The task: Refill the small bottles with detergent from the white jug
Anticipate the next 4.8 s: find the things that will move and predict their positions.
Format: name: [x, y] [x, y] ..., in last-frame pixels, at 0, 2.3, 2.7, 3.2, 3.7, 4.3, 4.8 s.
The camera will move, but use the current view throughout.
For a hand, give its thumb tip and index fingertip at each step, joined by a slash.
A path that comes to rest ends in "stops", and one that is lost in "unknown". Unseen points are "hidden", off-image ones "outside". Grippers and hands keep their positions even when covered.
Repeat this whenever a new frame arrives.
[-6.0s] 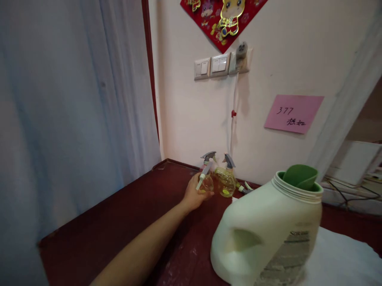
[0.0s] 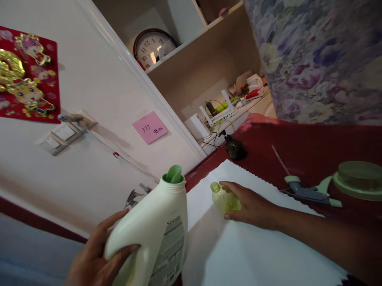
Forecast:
white detergent jug: [152, 237] [158, 219] stops
left hand: [133, 237]/[126, 217] [147, 235]/[164, 209] [146, 235]/[162, 208] stops

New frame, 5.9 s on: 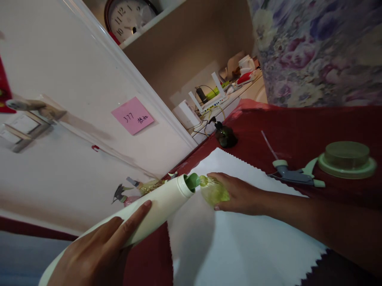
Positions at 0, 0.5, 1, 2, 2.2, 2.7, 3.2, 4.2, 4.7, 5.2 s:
white detergent jug: [135, 219] [135, 220] [135, 220] [136, 219] [136, 219] [136, 219] [137, 219] hidden hidden [157, 199]
right hand: [216, 209]/[205, 176] [216, 209]/[204, 177] [216, 208]/[205, 177] [216, 208]/[204, 177] [216, 208]/[204, 177] [216, 208]/[204, 177] [216, 208]/[204, 177] [219, 173]/[214, 159] [222, 165]/[217, 158] [228, 155]/[220, 160]

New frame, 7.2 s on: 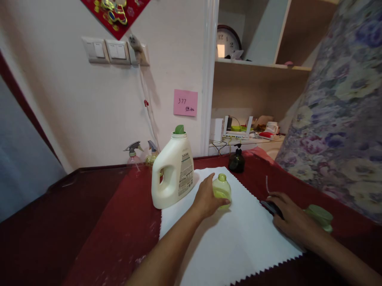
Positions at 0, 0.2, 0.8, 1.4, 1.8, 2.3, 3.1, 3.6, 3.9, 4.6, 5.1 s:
yellow-green translucent spray bottle: [222, 191] [222, 190] [211, 182] [217, 190] [218, 190] [218, 191] [218, 190] [216, 191] [215, 190] [215, 195] [215, 194]
gray and green spray head with tube: [273, 208] [282, 202] hidden hidden [256, 151] [222, 167] [220, 170] [217, 170] [215, 168] [211, 170] [210, 169]
left hand: [229, 203]/[214, 174] [231, 204]/[219, 179] [218, 190]/[207, 169] [223, 202]/[215, 180] [224, 204]/[215, 180] [224, 204]/[215, 181] [225, 205]/[216, 181] [222, 203]/[214, 178] [221, 202]/[216, 177] [219, 173]/[215, 168] [215, 169]/[211, 166]
right hand: [275, 214]/[264, 201] [278, 207]/[268, 193] unknown

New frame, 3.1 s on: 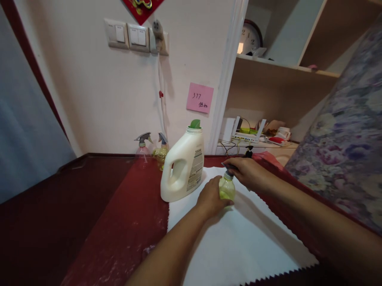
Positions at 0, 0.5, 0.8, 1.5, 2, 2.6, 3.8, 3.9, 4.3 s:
gray and green spray head with tube: [232, 169] [235, 168] [237, 166] [236, 167] [235, 167] [235, 167] [241, 167] stops
left hand: [233, 205]/[225, 180] [231, 203]/[223, 177] [230, 201]/[225, 176] [230, 172]/[225, 167] [226, 168]/[221, 165] [227, 170]/[223, 166] [232, 172]/[229, 170] [232, 172]/[229, 170] [229, 170]/[225, 167]
right hand: [230, 169]/[221, 166] [221, 169]/[221, 166] [218, 170]/[220, 166] [220, 173]/[220, 165] stops

